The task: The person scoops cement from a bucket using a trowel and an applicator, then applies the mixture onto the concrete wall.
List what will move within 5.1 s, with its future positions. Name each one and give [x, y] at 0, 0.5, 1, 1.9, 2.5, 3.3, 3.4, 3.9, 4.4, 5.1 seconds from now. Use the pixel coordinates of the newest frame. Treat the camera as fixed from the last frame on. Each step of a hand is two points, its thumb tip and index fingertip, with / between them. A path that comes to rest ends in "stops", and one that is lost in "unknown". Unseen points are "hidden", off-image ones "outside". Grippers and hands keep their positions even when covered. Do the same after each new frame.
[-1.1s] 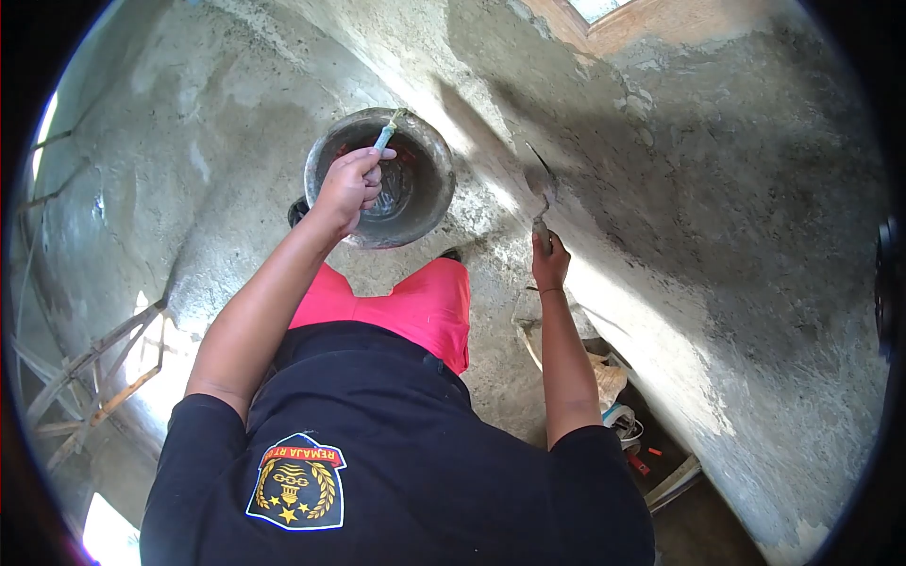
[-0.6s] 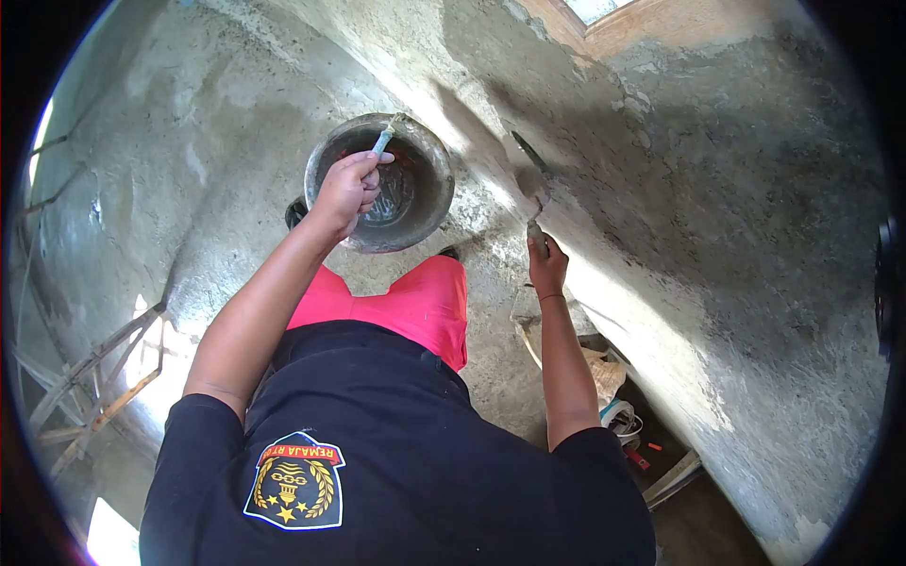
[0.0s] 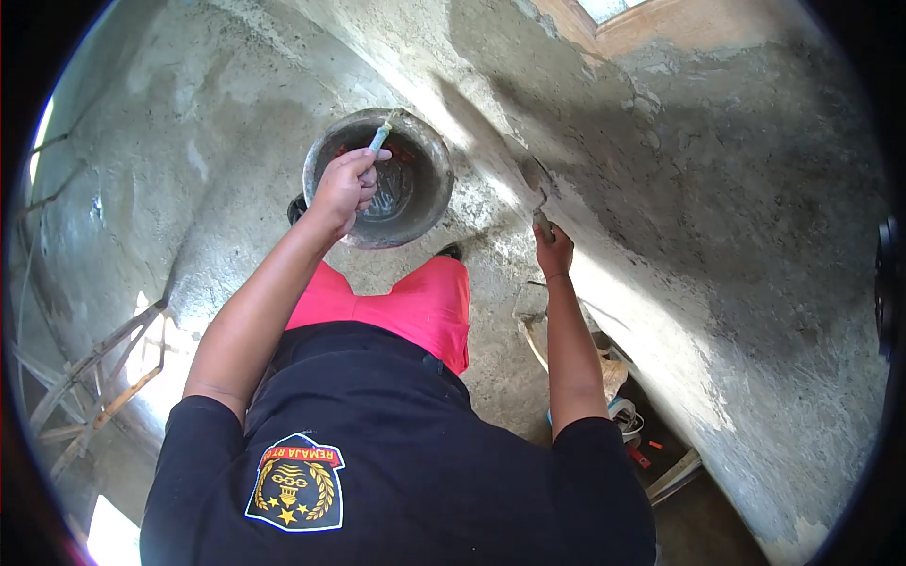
grey cement bucket: [379, 178] [371, 188] [355, 194] [214, 193] [221, 221] [185, 259] [176, 251] [193, 222] [199, 232] [203, 224]
wooden-handled metal trowel: [542, 195] [547, 206] [544, 206] [348, 161] [330, 198] [292, 193] [291, 179] [293, 148] [318, 181] [374, 189]
left hand: [372, 154]/[388, 156] [361, 167]/[378, 169] [347, 171]/[365, 173] [243, 130]/[273, 136] [237, 142]/[269, 150] [173, 209]/[221, 210] [154, 200]/[204, 197] [109, 133]/[155, 118] [129, 128]/[179, 110] [153, 115]/[220, 91]
right hand: [536, 225]/[544, 222] [537, 238]/[550, 236] [529, 237]/[540, 237] [403, 171]/[403, 173] [380, 199]/[386, 199] [339, 205]/[340, 190] [332, 203]/[335, 188] [357, 142]/[353, 144] [377, 173]/[378, 174] [428, 252]/[450, 223]

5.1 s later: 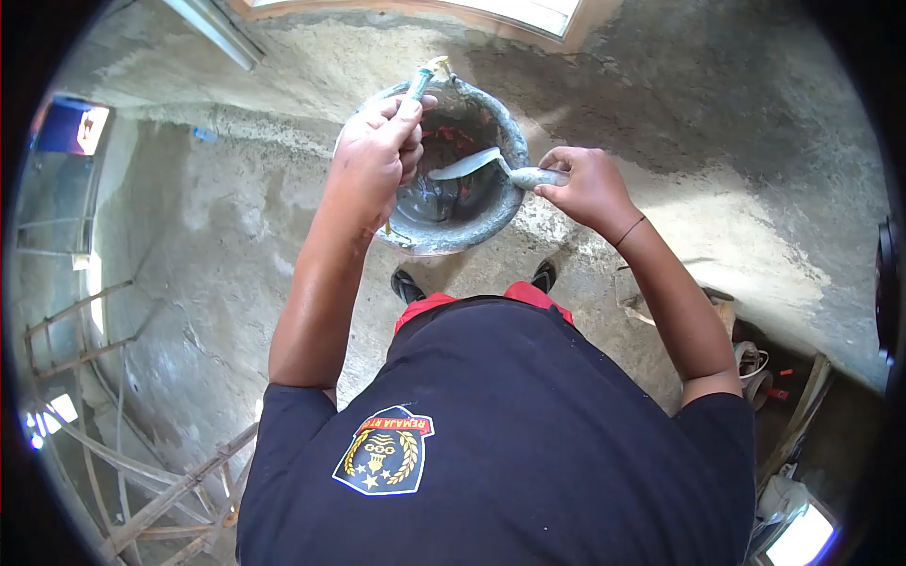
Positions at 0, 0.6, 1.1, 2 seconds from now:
grey cement bucket: [439, 164] [489, 174] [520, 168] [504, 148]
wooden-handled metal trowel: [498, 167] [548, 176] [579, 174] [561, 177]
left hand: [415, 106]/[434, 104] [474, 107]/[487, 105] [510, 96]/[518, 98] [512, 108]/[519, 106]
right hand: [543, 189]/[547, 170] [512, 237]/[500, 238] [569, 225]/[547, 212] [594, 203]/[577, 187]

